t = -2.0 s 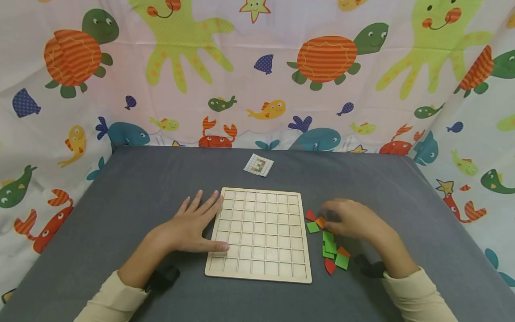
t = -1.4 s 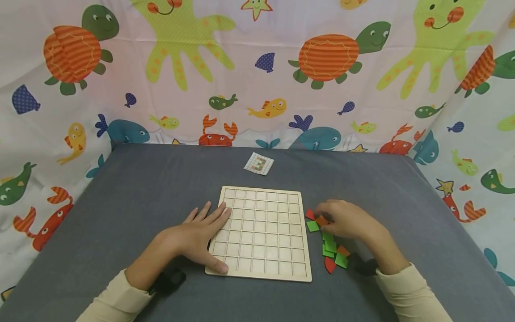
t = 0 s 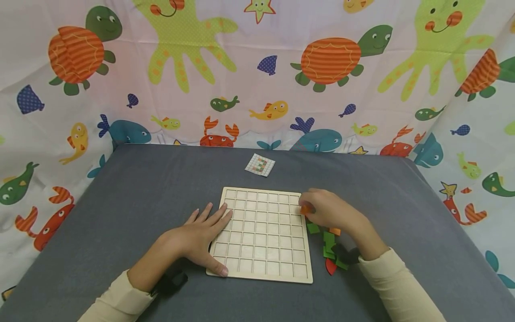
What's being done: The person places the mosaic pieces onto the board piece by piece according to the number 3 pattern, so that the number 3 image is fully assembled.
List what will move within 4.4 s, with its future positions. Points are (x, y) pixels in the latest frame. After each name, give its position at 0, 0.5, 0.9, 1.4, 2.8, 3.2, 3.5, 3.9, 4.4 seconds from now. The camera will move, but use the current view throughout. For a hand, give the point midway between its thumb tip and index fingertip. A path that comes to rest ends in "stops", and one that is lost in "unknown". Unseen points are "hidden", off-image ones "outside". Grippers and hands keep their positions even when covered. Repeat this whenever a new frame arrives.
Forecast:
orange square tile: (306, 210) (289, 206) (274, 205) (260, 203) (251, 204) stops
green square tile: (313, 228) (313, 228) (313, 228) hidden (313, 227) (312, 226) (311, 220) (304, 214) (293, 209)
right hand: (306, 212) (288, 207) (273, 206) (259, 205) (314, 228) (314, 228) (314, 222) (306, 216) (295, 211)

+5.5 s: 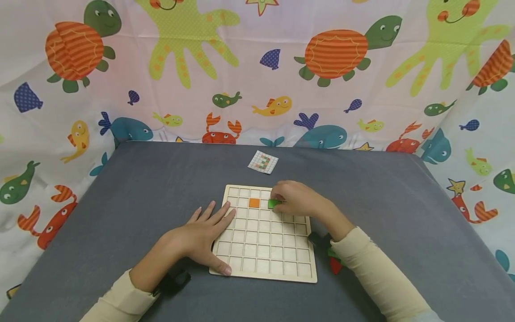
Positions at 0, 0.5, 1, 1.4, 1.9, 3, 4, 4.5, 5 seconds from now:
red quarter-circle tile: hidden hidden hidden hidden (312, 211) (298, 205) (277, 205) stops
right hand: (277, 208) (270, 207) (268, 207) (295, 203) (314, 213) (299, 208) (278, 206) (274, 204) (295, 205)

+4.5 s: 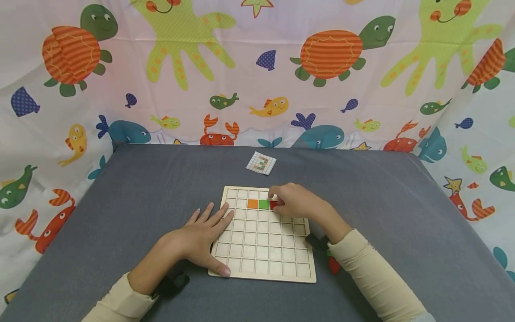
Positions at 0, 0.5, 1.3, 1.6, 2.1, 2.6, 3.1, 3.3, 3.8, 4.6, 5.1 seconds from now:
green square tile: (332, 234) (332, 234) (329, 233) (329, 233) (325, 229) (318, 222) (304, 217) (298, 217) (285, 216) (276, 215) (275, 216)
right hand: (272, 205) (294, 205) (329, 234) (329, 233) (330, 231) (321, 225) (304, 219) (300, 219) (288, 217) (281, 216) (281, 212)

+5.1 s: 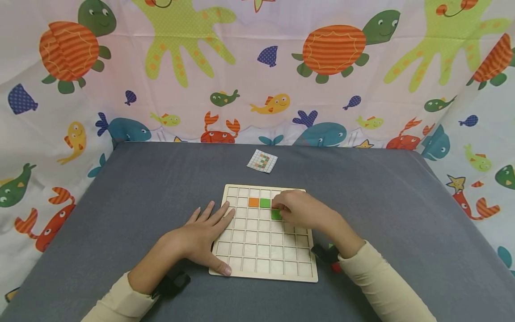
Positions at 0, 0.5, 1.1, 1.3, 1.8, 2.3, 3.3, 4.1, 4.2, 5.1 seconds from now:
orange square tile: (339, 221) (338, 221) (334, 219) (333, 219) (325, 218) (310, 217) (282, 224) (276, 226) stops
right hand: (282, 211) (338, 223) (337, 219) (337, 219) (330, 218) (314, 219) (287, 225) (288, 226) (299, 222) (334, 244)

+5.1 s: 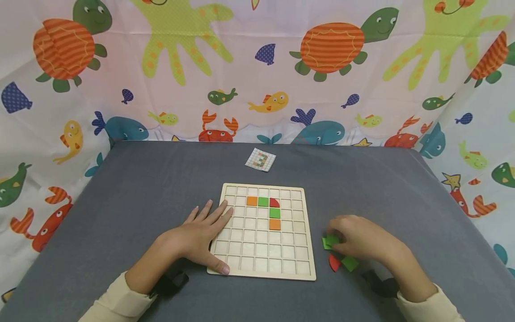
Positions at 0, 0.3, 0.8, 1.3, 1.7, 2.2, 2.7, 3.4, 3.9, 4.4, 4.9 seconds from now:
green square tile: (332, 240) (324, 233) (306, 227) (292, 222) (284, 221) (275, 222) (267, 222) (263, 223) stops
right hand: (332, 243) (322, 235) (307, 231) (294, 226) (285, 225) (280, 226) (270, 226) (264, 228) (266, 229) (281, 218) (326, 243)

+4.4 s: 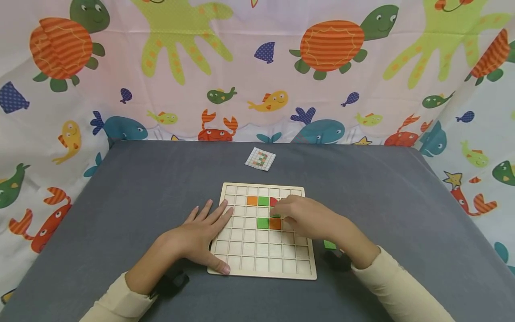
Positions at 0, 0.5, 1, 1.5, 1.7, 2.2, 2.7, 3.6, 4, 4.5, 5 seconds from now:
green square tile: (330, 244) (330, 244) (328, 241) (317, 236) (310, 235) (292, 233) (278, 237) stops
red quarter-circle tile: (335, 262) (335, 262) (335, 262) (335, 262) (335, 262) (335, 262) (335, 262) (335, 262) (335, 262) (334, 262) (323, 250)
green square tile: hidden (350, 262) (350, 262) (350, 262) (350, 262) (350, 262) (350, 262) (350, 262) (348, 261) (347, 259) (334, 247)
right hand: (281, 217) (326, 242) (327, 242) (317, 238) (310, 237) (293, 235) (281, 239) (291, 225) (331, 252) (337, 261) (324, 251)

